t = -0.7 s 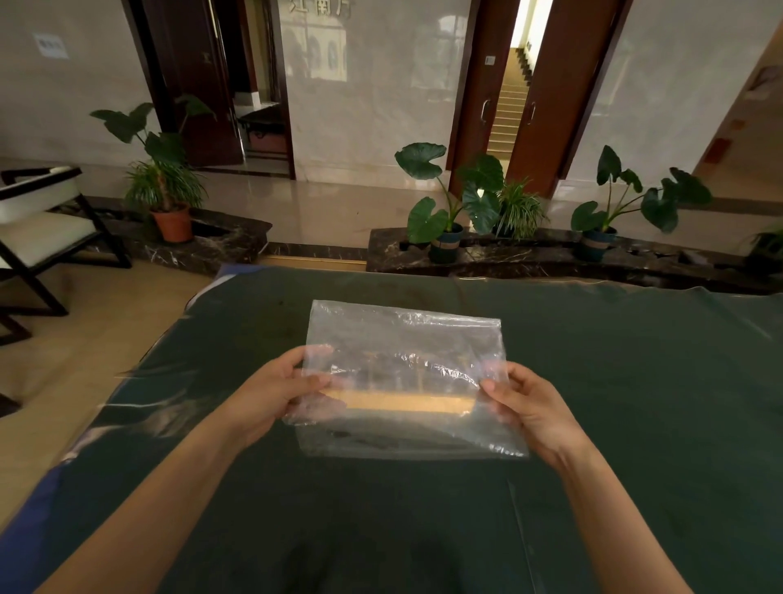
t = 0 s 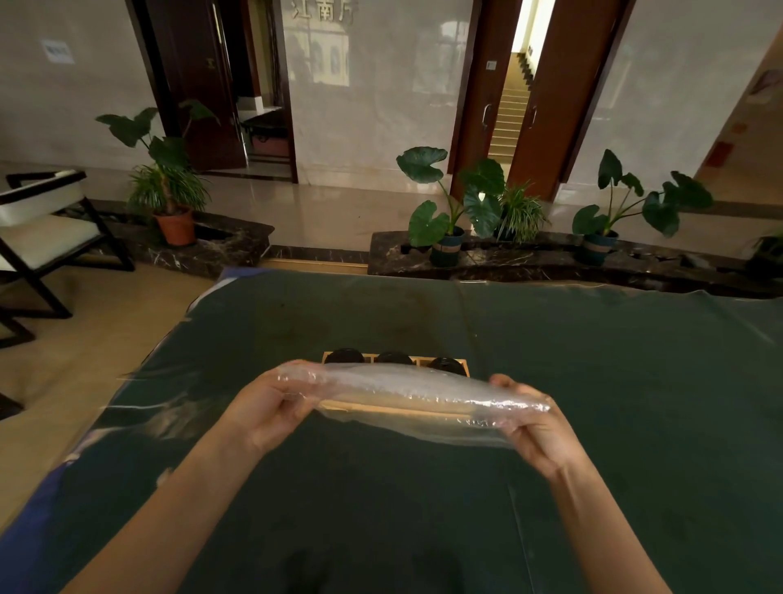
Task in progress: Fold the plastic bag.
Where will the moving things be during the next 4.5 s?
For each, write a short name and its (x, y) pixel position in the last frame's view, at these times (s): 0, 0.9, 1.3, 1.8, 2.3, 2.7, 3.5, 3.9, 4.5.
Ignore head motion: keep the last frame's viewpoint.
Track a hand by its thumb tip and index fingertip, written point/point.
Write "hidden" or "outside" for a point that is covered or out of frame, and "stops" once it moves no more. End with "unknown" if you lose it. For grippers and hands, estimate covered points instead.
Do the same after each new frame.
clear plastic bag: (414, 402) (416, 443) (428, 374) (421, 392) (446, 420) (404, 408) (437, 391) (464, 395) (546, 435)
left hand: (332, 400)/(326, 384) (371, 347)/(396, 335) (403, 369)/(420, 369) (409, 378)/(420, 369) (397, 372)/(424, 369) (380, 365)/(406, 372) (432, 399)/(426, 376) (443, 391)/(454, 363) (505, 418)/(543, 432)
right hand: (492, 413)/(504, 412) (425, 440)/(418, 435) (429, 381)/(424, 374) (430, 387)/(431, 359) (442, 379)/(432, 370) (421, 420)/(405, 402) (453, 397)/(446, 392) (480, 407)/(479, 372) (570, 436)/(538, 418)

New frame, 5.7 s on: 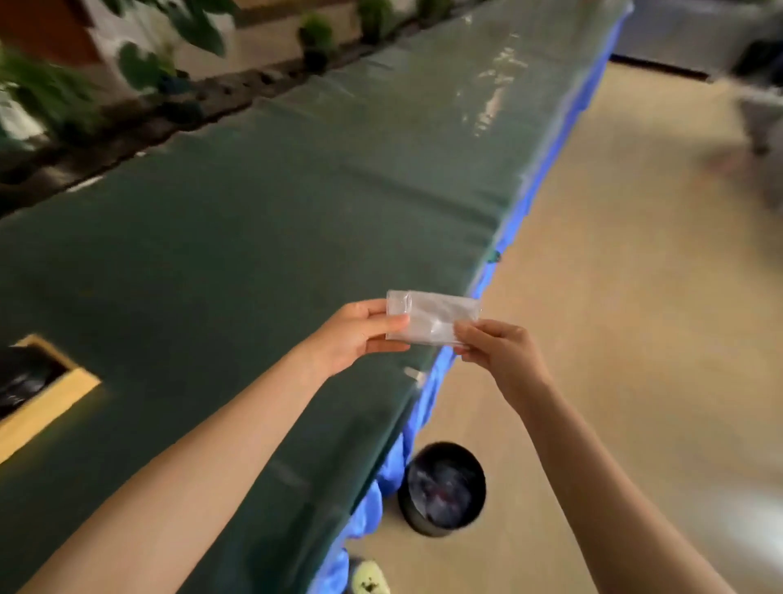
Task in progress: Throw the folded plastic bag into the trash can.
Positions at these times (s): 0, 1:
clear plastic bag: (432, 317) (500, 472)
left hand: (406, 323)/(417, 312) (416, 356)/(412, 327)
right hand: (456, 332)/(451, 333) (519, 485)/(517, 494)

